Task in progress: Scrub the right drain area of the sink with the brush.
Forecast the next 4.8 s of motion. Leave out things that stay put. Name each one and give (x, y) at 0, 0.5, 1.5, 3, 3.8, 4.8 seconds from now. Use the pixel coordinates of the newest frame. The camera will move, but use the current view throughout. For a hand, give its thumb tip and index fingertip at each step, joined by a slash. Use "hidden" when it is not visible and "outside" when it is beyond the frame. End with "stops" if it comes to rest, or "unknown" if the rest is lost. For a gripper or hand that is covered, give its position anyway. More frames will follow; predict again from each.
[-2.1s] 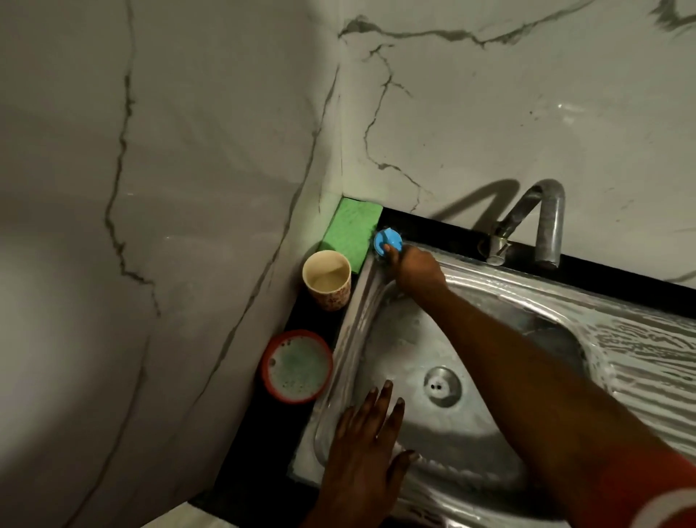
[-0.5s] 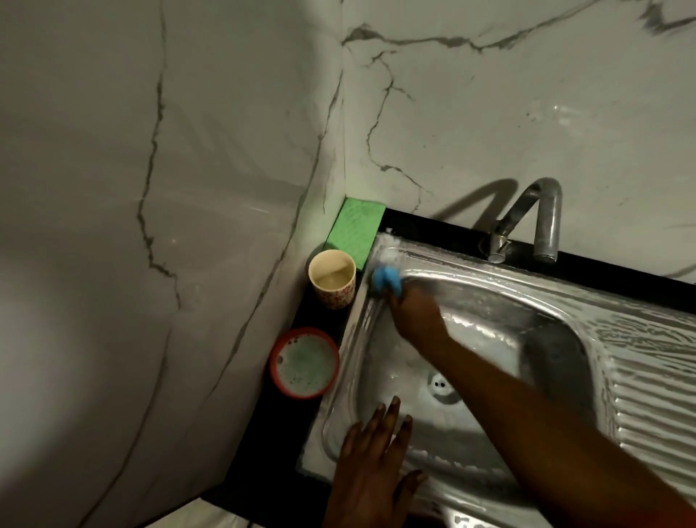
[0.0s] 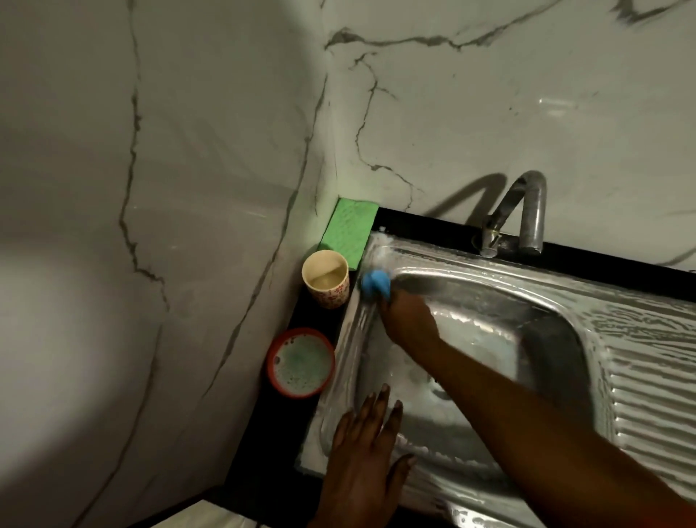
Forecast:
blue scrub brush: (378, 287) (455, 261) (444, 262) (375, 310) (336, 336) (380, 234)
left hand: (413, 454)/(400, 403) (429, 457)/(418, 408) (445, 470)/(434, 419) (312, 426)/(279, 377) (311, 436)/(273, 385) (307, 435)/(268, 382)
right hand: (375, 294)/(383, 303) (456, 271)/(466, 277) (444, 276)/(451, 279) (372, 319)/(382, 324) (332, 345)/(342, 353) (378, 232)/(392, 250)

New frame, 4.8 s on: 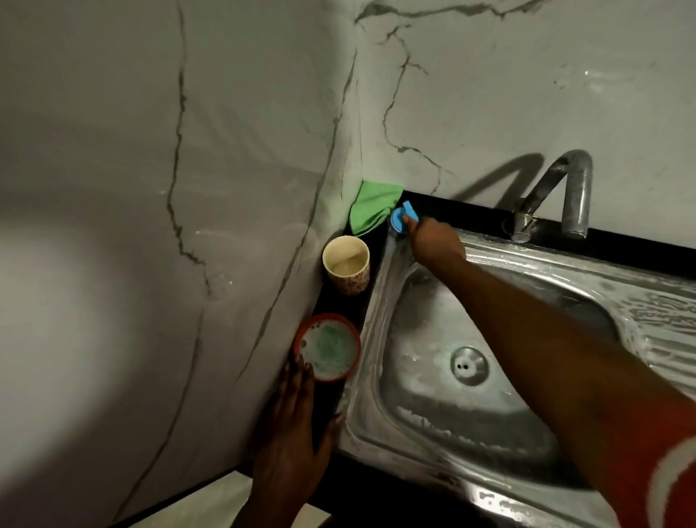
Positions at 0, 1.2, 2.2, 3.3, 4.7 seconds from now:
blue scrub brush: (406, 219) (377, 368) (378, 452) (593, 522) outside
left hand: (337, 417)/(297, 365) (301, 395)/(311, 382) (307, 403)/(314, 390) (366, 397)/(353, 371) (442, 471)/(423, 427)
right hand: (404, 217)/(417, 236) (378, 375)/(392, 377) (375, 459)/(397, 460) outside outside

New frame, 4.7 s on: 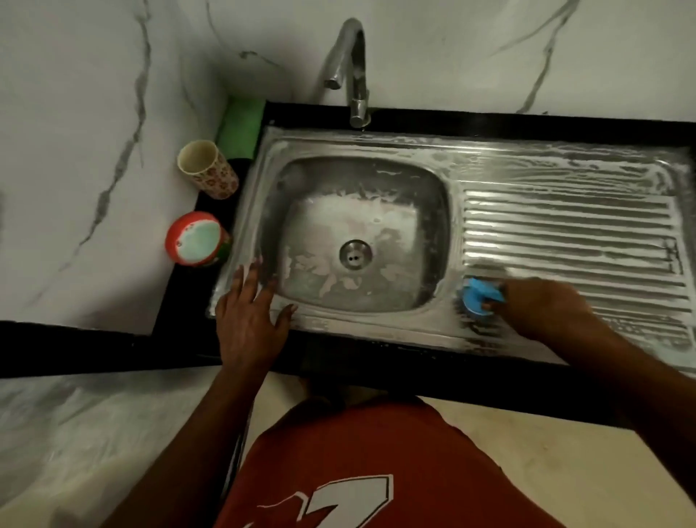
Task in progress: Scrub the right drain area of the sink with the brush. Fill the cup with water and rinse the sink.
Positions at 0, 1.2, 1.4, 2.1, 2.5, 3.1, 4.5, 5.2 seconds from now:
blue scrub brush: (484, 295) (244, 252) (254, 212) (217, 274) (181, 287) (174, 295) (152, 271) (152, 271)
cream cup with red floral pattern: (208, 169) (208, 169) (208, 169) (208, 169) (208, 169) (208, 169) (207, 168) (244, 161)
left hand: (290, 308)/(272, 280) (204, 297)/(197, 270) (203, 286)/(198, 262) (225, 323)/(222, 319) (203, 333)/(201, 338) (181, 334)/(180, 330) (203, 227)/(183, 208) (205, 180)/(205, 169)
right hand: (479, 300)/(498, 295) (255, 258)/(268, 257) (269, 219)/(279, 222) (215, 271)/(217, 293) (169, 295)/(184, 302) (179, 303)/(196, 289) (203, 191)/(220, 149) (217, 181)/(242, 146)

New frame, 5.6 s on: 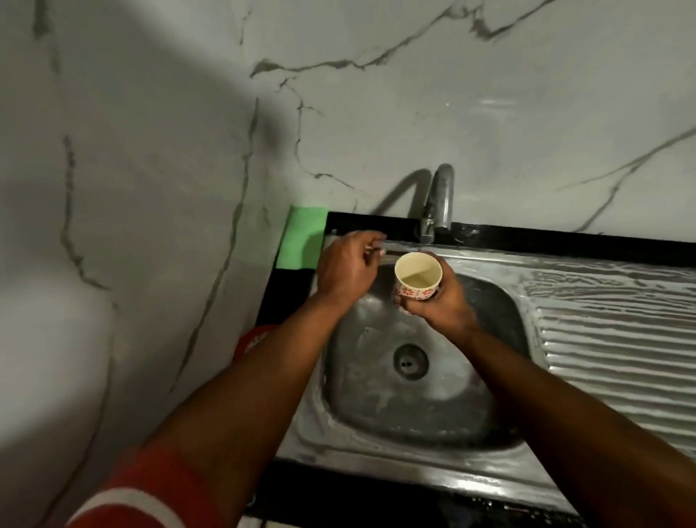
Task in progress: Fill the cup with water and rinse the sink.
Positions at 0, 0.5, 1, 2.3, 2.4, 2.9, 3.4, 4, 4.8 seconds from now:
cream cup with red floral pattern: (418, 277) (434, 264) (430, 265) (432, 263) (432, 264) (433, 265) (431, 267) (434, 265) (434, 263)
left hand: (379, 252)/(381, 238) (433, 222)/(422, 220) (402, 233)/(405, 231) (397, 310)/(381, 261) (396, 311)/(381, 262) (398, 326)/(379, 275) (400, 334)/(383, 284) (400, 350)/(383, 297) (403, 360)/(383, 306)
right hand: (396, 299)/(419, 258) (412, 285)/(437, 242) (407, 286)/(434, 245) (407, 288)/(439, 245) (408, 289)/(439, 247) stops

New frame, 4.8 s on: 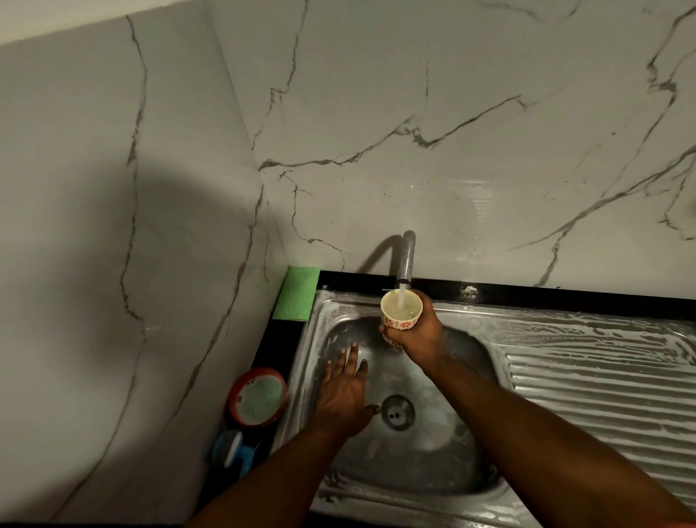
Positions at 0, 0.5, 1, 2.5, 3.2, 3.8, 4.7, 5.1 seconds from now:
cream cup with red floral pattern: (401, 310) (403, 305) (429, 334) outside outside outside outside outside
left hand: (381, 403)/(363, 352) (380, 426)/(362, 374) (405, 447)/(376, 395) outside outside outside outside outside
right hand: (383, 336)/(408, 297) (384, 330)/(409, 291) (408, 363)/(433, 319) outside outside outside outside outside

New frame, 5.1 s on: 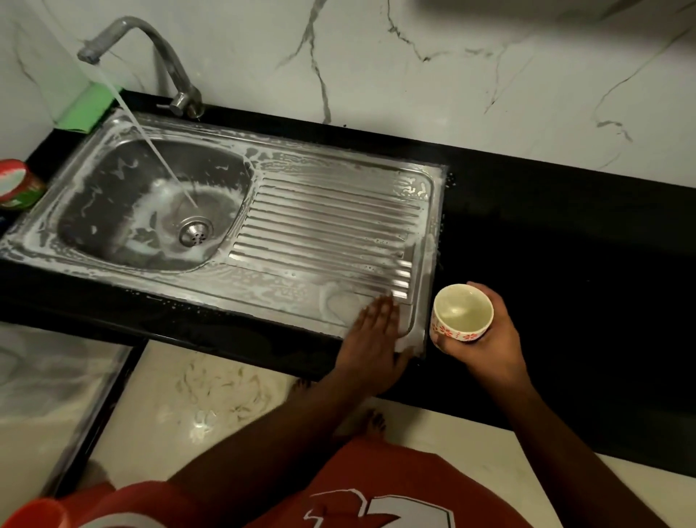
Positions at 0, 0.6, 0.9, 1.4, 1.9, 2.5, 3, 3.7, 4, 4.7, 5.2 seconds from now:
cream cup with red floral pattern: (461, 314) (399, 303) (412, 293) (390, 305) (371, 285) (344, 281) (301, 289) (298, 288) (301, 264) (419, 267) (420, 252)
left hand: (413, 347)/(392, 302) (386, 337)/(370, 296) (333, 299)/(312, 264) (358, 336)/(345, 293) (303, 298)/(293, 262) (254, 280)/(237, 249) (255, 303)/(243, 267) (253, 309)/(241, 268) (246, 273)/(222, 242) (392, 311)/(390, 268) (389, 302)/(380, 261)
right hand: (433, 339)/(466, 288) (386, 336)/(401, 280) (387, 321)/(414, 270) (371, 338)/(393, 286) (352, 314)/(376, 261) (321, 303)/(350, 260) (290, 318)/(312, 262) (290, 313)/(305, 259) (277, 287)/(310, 245) (425, 278)/(430, 241) (425, 274)/(428, 232)

